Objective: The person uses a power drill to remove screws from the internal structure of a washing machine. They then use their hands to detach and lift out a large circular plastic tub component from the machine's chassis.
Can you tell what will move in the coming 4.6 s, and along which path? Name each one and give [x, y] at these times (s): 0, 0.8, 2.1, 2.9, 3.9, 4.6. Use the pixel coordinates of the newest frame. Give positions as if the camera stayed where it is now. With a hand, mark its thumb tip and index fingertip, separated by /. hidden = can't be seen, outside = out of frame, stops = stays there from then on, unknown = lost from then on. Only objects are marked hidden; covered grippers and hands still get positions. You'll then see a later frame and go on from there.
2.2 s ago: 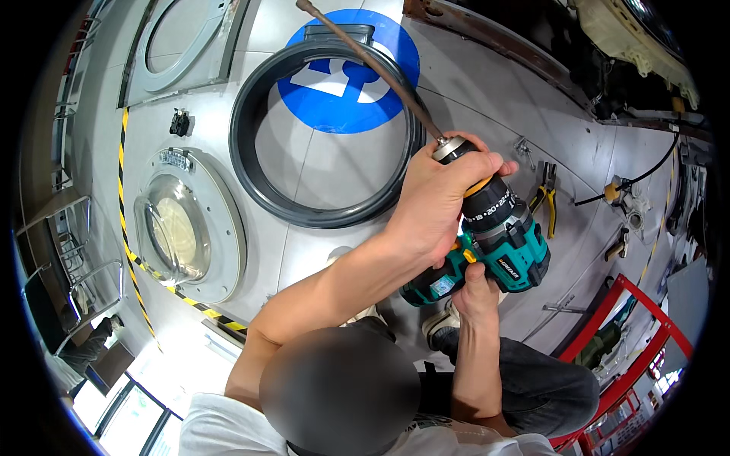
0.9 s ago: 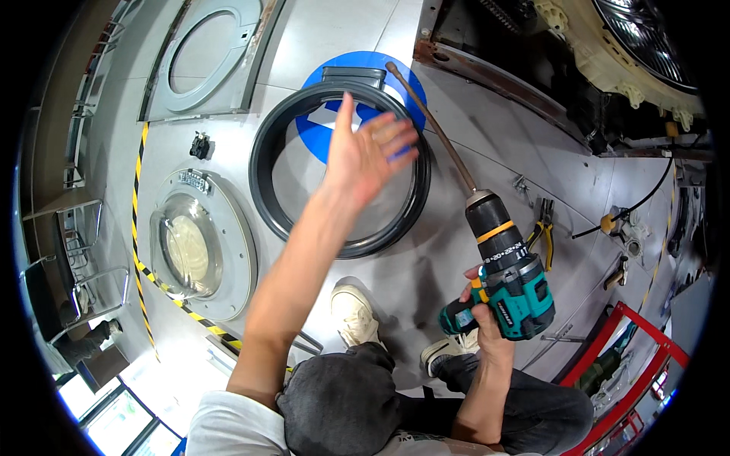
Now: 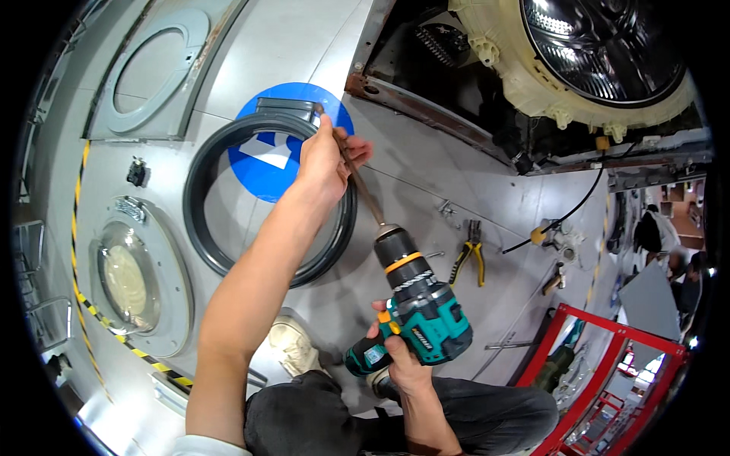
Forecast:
teal and black cordless drill with long socket bit: [422, 306] [497, 187] [494, 186] [480, 189] [488, 193] [491, 203]
left hand: [324, 114]/[349, 128] [349, 251]/[361, 262] [373, 312]/[377, 319] [376, 313]/[379, 321] [375, 312]/[377, 319] [373, 308]/[376, 316]
right hand: [385, 339]/[387, 304] [466, 193]/[480, 181] [456, 188]/[473, 178] [444, 182]/[460, 173] [447, 190]/[454, 188] [451, 200]/[464, 191]

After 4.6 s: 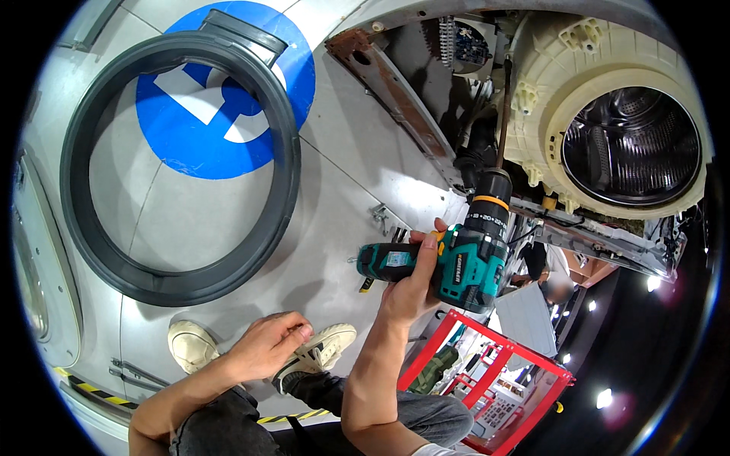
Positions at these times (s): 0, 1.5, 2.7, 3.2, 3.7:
teal and black cordless drill with long socket bit: [473, 255] [447, 364] [431, 315] [411, 317] [406, 299]
small metal bolt: hidden hidden [258, 309] [231, 340] [228, 340]
left hand: [308, 330]/[305, 332] [498, 65]/[502, 70] [282, 305]/[264, 321] [235, 345]/[222, 344] [233, 341]/[221, 342]
right hand: [431, 237]/[444, 228] [410, 366]/[419, 349] [383, 314]/[399, 293] [367, 321]/[379, 304] [367, 297]/[366, 296]

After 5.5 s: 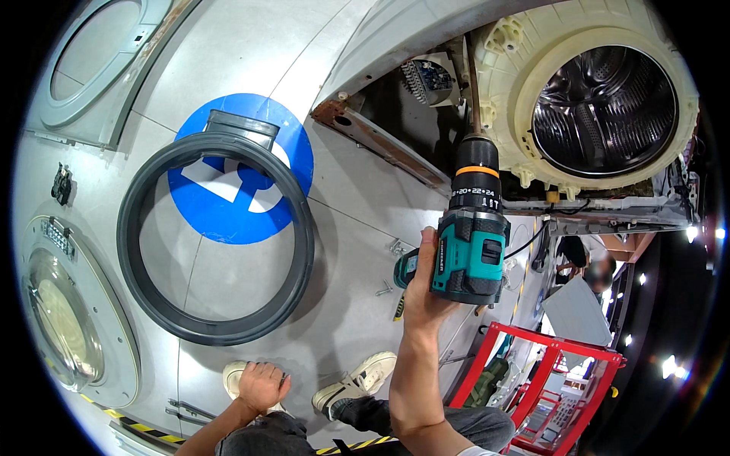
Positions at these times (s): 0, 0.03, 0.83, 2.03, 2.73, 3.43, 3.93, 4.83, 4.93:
teal and black cordless drill with long socket bit: [471, 234] [471, 234] [472, 224] [460, 246] [475, 282] [448, 400] [480, 380] [520, 351] [507, 329]
small metal bolt: [284, 377] [284, 377] [285, 377] [282, 375] hidden hidden hidden [448, 22] [451, 20]
left hand: [288, 379]/[277, 380] [288, 379]/[276, 380] [288, 379]/[276, 380] [289, 377]/[276, 380] [422, 62]/[429, 78] [440, 34]/[436, 35] [440, 13]/[449, 15] [462, 34]/[460, 32] [466, 34]/[465, 32]
right hand: [423, 236]/[440, 224] [424, 236]/[440, 224] [413, 232]/[433, 215] [425, 259]/[444, 237] [446, 298]/[460, 281] [429, 398]/[439, 392] [469, 380]/[473, 368] [480, 346]/[492, 320] [464, 330]/[493, 288]

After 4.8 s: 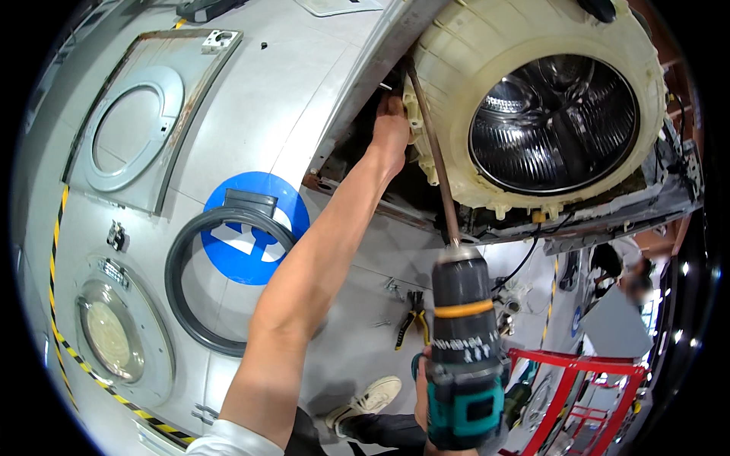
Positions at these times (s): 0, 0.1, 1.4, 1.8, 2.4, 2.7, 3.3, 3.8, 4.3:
teal and black cordless drill with long socket bit: [464, 370] [442, 349] [393, 267] [412, 231] [408, 227] [389, 258] [369, 250] [356, 238] [435, 240]
left hand: [395, 96]/[402, 90] [397, 95]/[404, 90] [385, 106]/[391, 115] [373, 111]/[385, 115] [370, 115]/[377, 117] [386, 114]/[395, 114] [389, 103]/[398, 101] [391, 94]/[397, 90] [399, 90]/[400, 85]
right hand: [420, 362]/[435, 341] [397, 346]/[428, 313] [335, 273]/[367, 239] [343, 239]/[359, 211] [365, 237]/[367, 217] [375, 271]/[408, 239] [352, 273]/[409, 222] [334, 271]/[392, 218] [356, 283]/[373, 256]

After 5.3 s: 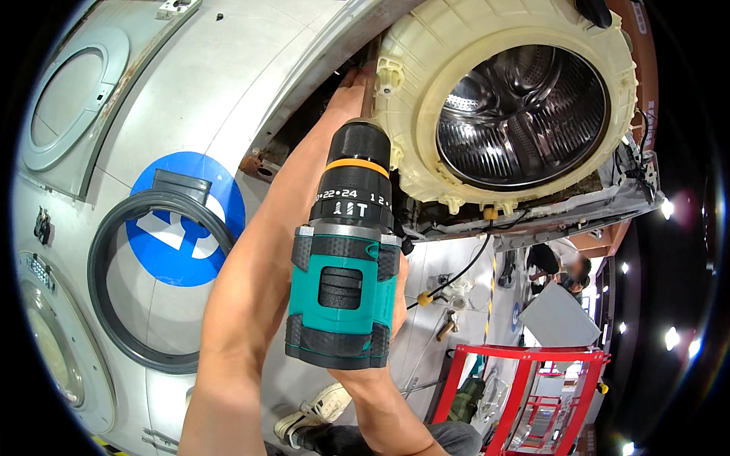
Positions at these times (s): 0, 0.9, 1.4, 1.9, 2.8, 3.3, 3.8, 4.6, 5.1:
teal and black cordless drill with long socket bit: [346, 260] [348, 283] [356, 303] [397, 420] [428, 404] [419, 399] [398, 397] [404, 392] [425, 393]
left hand: [368, 59]/[374, 70] [362, 63]/[365, 66] [362, 36]/[372, 43] [348, 28]/[357, 24] [340, 33]/[347, 29] [332, 36]/[339, 34] [325, 31]/[344, 32] [321, 35]/[331, 34] [324, 30]/[332, 30]
right hand: [333, 281]/[359, 235] [321, 294]/[377, 247] [347, 307]/[400, 255] [407, 410]/[421, 386] [419, 432]/[440, 405] [412, 423]/[425, 402] [393, 431]/[404, 412] [402, 421]/[422, 395] [407, 406]/[433, 378]

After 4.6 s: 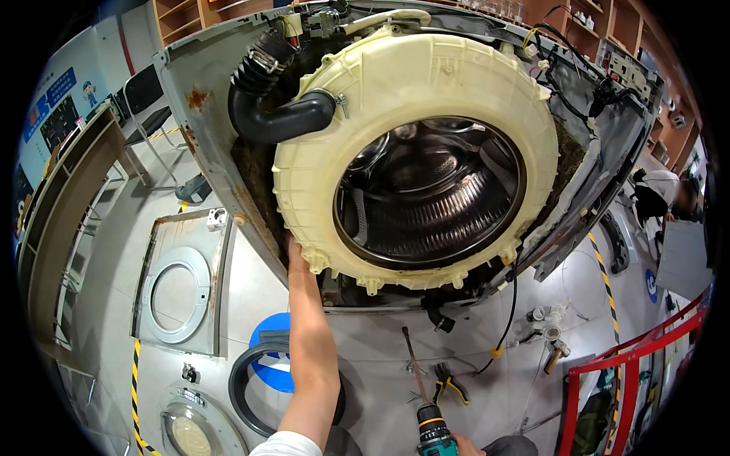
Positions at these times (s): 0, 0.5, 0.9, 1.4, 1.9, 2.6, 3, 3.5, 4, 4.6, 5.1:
teal and black cordless drill with long socket bit: [436, 440] [449, 440] [437, 437] [421, 414] [418, 416] [409, 413] [406, 413] [406, 414] [423, 415] [514, 421] [542, 450]
left hand: [297, 221]/[305, 211] [295, 218]/[303, 209] [294, 211]/[305, 202] [295, 214]/[302, 206] [292, 213]/[299, 204] [282, 223]/[296, 225] [284, 215]/[295, 210] [283, 215]/[293, 208] [294, 229]/[304, 219] [390, 366]/[390, 371] [414, 390]/[413, 381]
right hand: outside/[452, 442] [434, 450]/[455, 428] [424, 442]/[445, 420] [412, 425]/[436, 395] [408, 427]/[432, 397] [411, 430]/[426, 401] [407, 429]/[425, 396] [406, 428]/[427, 394] [408, 425]/[434, 393] [478, 443]/[493, 425] outside/[524, 447]

